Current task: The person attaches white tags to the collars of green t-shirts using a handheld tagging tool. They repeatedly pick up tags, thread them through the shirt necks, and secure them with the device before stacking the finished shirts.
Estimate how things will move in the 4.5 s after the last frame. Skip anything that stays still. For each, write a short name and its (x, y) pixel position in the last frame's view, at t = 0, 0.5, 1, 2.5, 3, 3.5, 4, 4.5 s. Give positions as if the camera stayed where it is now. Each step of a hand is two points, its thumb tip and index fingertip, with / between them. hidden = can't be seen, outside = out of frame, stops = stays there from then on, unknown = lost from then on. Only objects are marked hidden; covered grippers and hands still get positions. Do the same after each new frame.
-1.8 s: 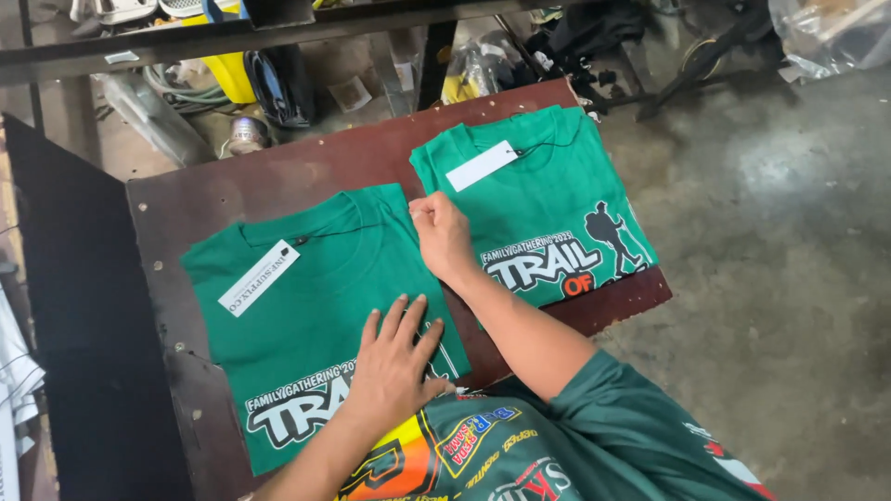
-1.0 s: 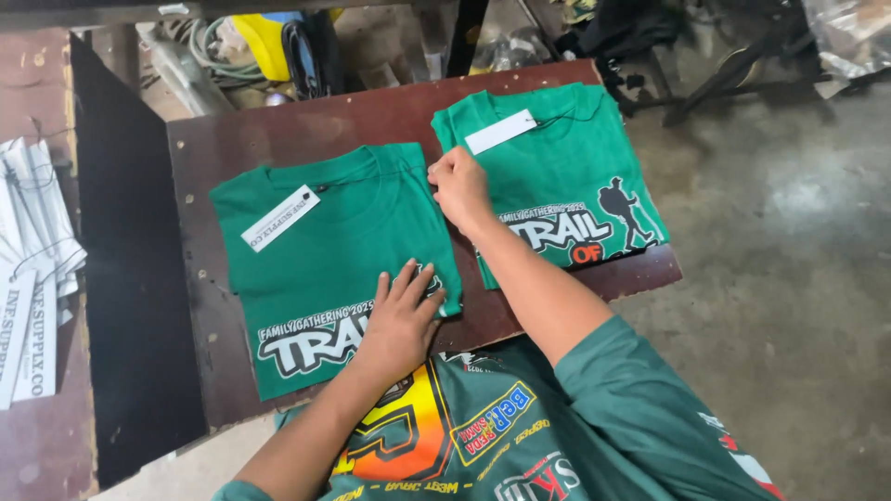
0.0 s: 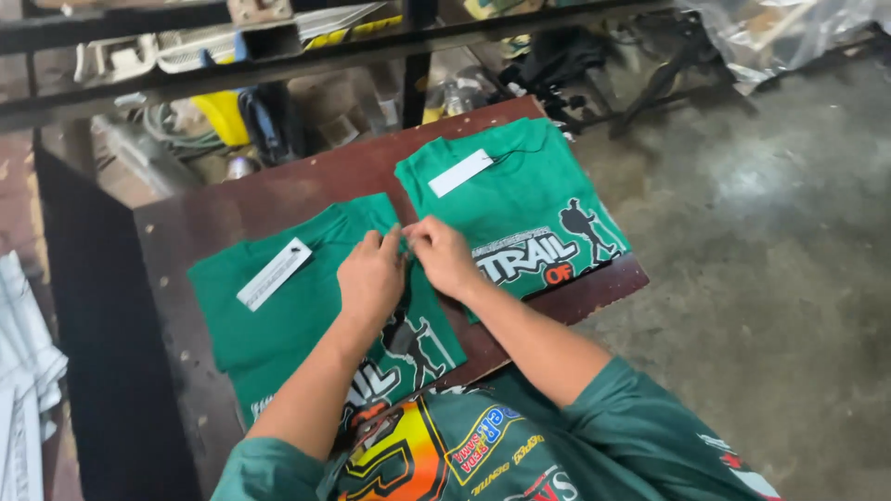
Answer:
folded green t-shirt: (323, 309) (321, 305) (307, 311) (501, 196) (516, 217) stops
left hand: (403, 259)/(396, 231) (384, 238)/(383, 239) (354, 231)/(359, 228) (597, 147)/(591, 115) (447, 210)/(395, 205) (476, 263)/(451, 258) (477, 261)/(456, 210) (378, 302)/(355, 268)
right hand: (414, 239)/(410, 240) (400, 257)/(413, 239) (370, 248)/(375, 232) (560, 155)/(557, 132) (561, 153)/(569, 130) (566, 163)/(583, 126) (511, 185)/(513, 154) (450, 233)/(442, 206)

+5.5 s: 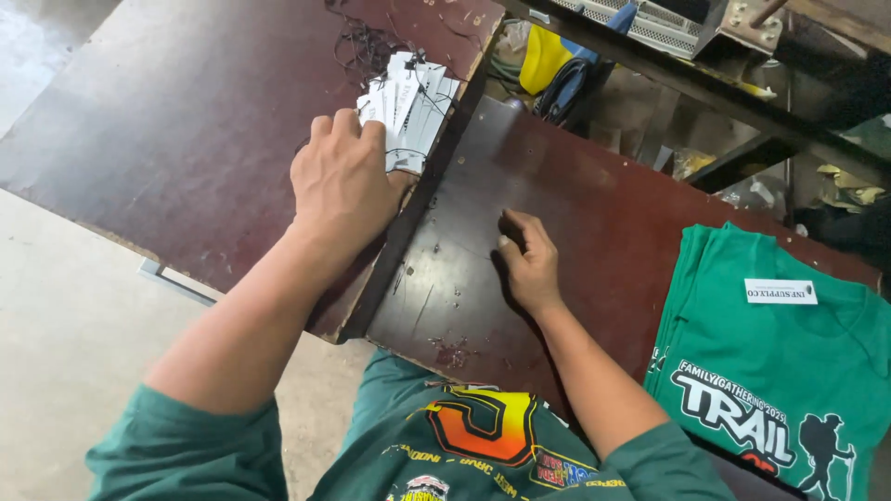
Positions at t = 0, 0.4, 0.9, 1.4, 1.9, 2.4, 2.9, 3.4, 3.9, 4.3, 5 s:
white hang tag with string: hidden hidden (354, 142) (375, 130) (372, 121) (348, 141) (323, 161) stops
left hand: (398, 181)/(369, 145) (366, 205)/(325, 175) (356, 164)/(325, 149) (373, 157)/(346, 124) (381, 152)/(359, 81) (383, 136)/(386, 84) (476, 250)/(484, 191) (467, 259)/(463, 220) (459, 262)/(458, 227) (448, 279)/(444, 248) (415, 291)/(417, 255)
right hand: (504, 238)/(506, 212) (502, 236)/(504, 213) (500, 238)/(501, 214) (446, 149)/(461, 101) (389, 119)/(387, 113) (506, 322)/(499, 311) (675, 389)/(677, 372) (721, 368)/(759, 352) (716, 382)/(759, 367) (726, 422)/(740, 419) (733, 420)/(759, 413)

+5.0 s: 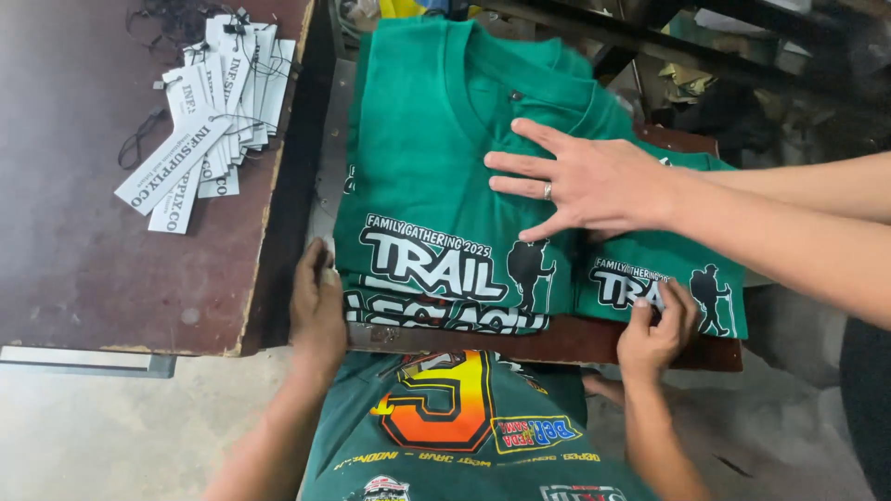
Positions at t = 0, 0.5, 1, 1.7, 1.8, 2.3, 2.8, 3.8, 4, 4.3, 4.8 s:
white hang tag with string: (173, 161) (173, 161) (173, 161) (213, 129) (208, 133) (299, 330) (365, 93) (485, 24) outside outside (569, 46)
folded green t-shirt: hidden hidden hidden (655, 101) (655, 101) (655, 101) (655, 101) (503, 143) (509, 130) (503, 147) (503, 147)
left hand: (325, 277)/(316, 241) (471, 203)/(446, 139) (259, 149)/(243, 120) (207, 138)/(188, 113) (200, 145)/(188, 126) (304, 349)/(269, 365) (396, 104)/(348, 110) (483, 30)/(475, 6) outside (497, 1)/outside (608, 36)/(610, 36)
right hand: (642, 298)/(659, 284) (489, 206)/(510, 132) (469, 194)/(489, 134) (231, 130)/(235, 118) (222, 122)/(239, 126) (336, 344)/(346, 363) (556, 139)/(542, 147) (552, 28)/(556, 40) outside/(590, 5) (575, 43)/(553, 48) (608, 52)/(583, 63)

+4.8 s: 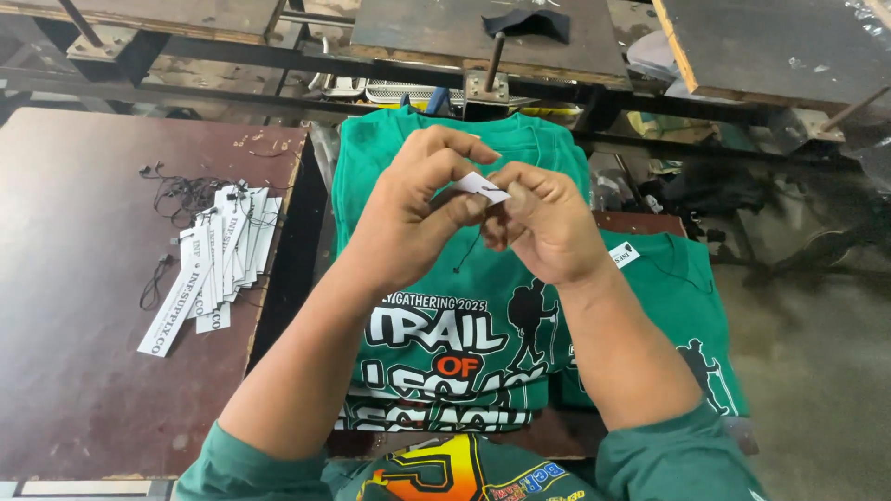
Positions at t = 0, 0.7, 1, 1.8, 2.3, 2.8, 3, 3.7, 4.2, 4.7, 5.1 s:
white hang tag with string: (476, 191) (450, 200) (450, 206) (454, 221) (420, 231) hidden hidden hidden (428, 217) (429, 201) (443, 213)
left hand: (481, 197)/(482, 197) (439, 210)/(444, 207) (442, 214)/(449, 209) (460, 193)/(458, 189) (437, 156)/(439, 154) (451, 191)/(455, 173) (453, 199)/(453, 167) (465, 184)/(442, 164) (425, 186)/(411, 179) (440, 206)/(444, 200) (443, 212)/(450, 195)
right hand: (506, 193)/(492, 200) (490, 178)/(491, 180) (487, 197)/(493, 186) (479, 197)/(482, 180) (466, 172)/(460, 151) (479, 182)/(473, 172) (478, 208)/(467, 195) (448, 203)/(452, 200) (498, 171)/(498, 183) (460, 209)/(464, 200) (463, 206)/(468, 199)

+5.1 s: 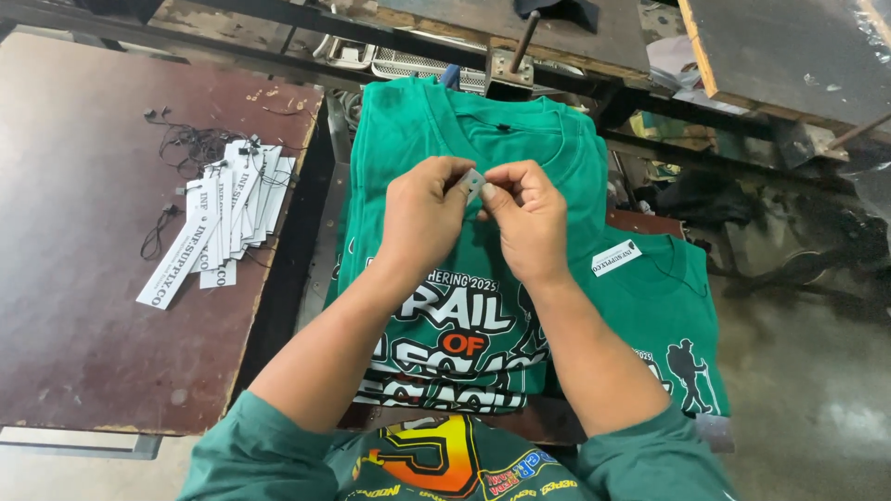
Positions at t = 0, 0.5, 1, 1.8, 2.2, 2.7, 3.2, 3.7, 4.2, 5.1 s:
white hang tag with string: (469, 186) (479, 191) (471, 231) (480, 195) (437, 238) (434, 258) (440, 248) (457, 206) (429, 245) (428, 245)
left hand: (464, 187)/(473, 170) (475, 189)/(481, 174) (485, 196)/(494, 180) (484, 171)/(473, 175) (504, 105)/(501, 104) (491, 156)/(486, 153) (462, 142)/(477, 138) (453, 128)/(464, 126) (450, 121)/(456, 119) (484, 115)/(479, 117)
right hand: (486, 183)/(491, 177) (498, 182)/(512, 182) (502, 179)/(520, 183) (499, 186)/(512, 180) (509, 132)/(494, 132) (487, 154)/(473, 168) (488, 147)/(481, 157) (515, 144)/(518, 121) (506, 167)/(523, 136) (503, 113)/(505, 119)

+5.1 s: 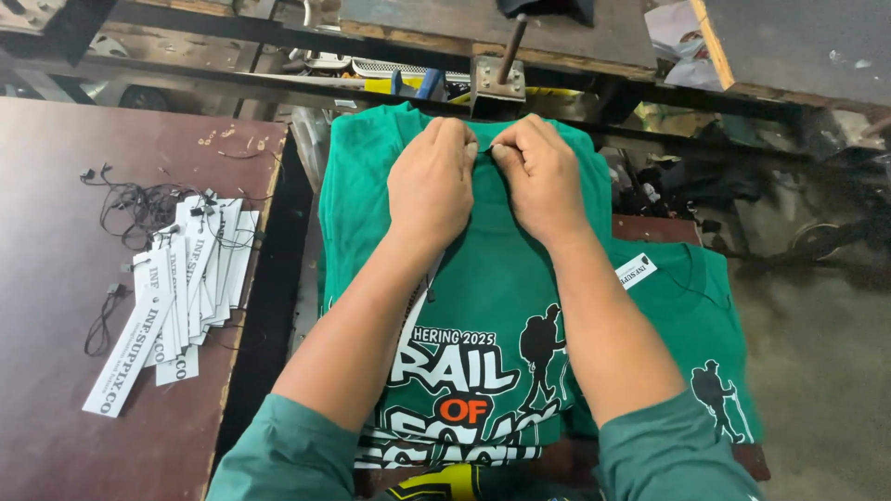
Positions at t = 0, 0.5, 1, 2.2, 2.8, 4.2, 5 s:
right hand: (494, 142)/(497, 148) (491, 154)/(502, 155) (487, 153)/(496, 149) (490, 156)/(491, 155) (493, 155)/(500, 165) (494, 158)/(503, 164) (504, 161)/(503, 161)

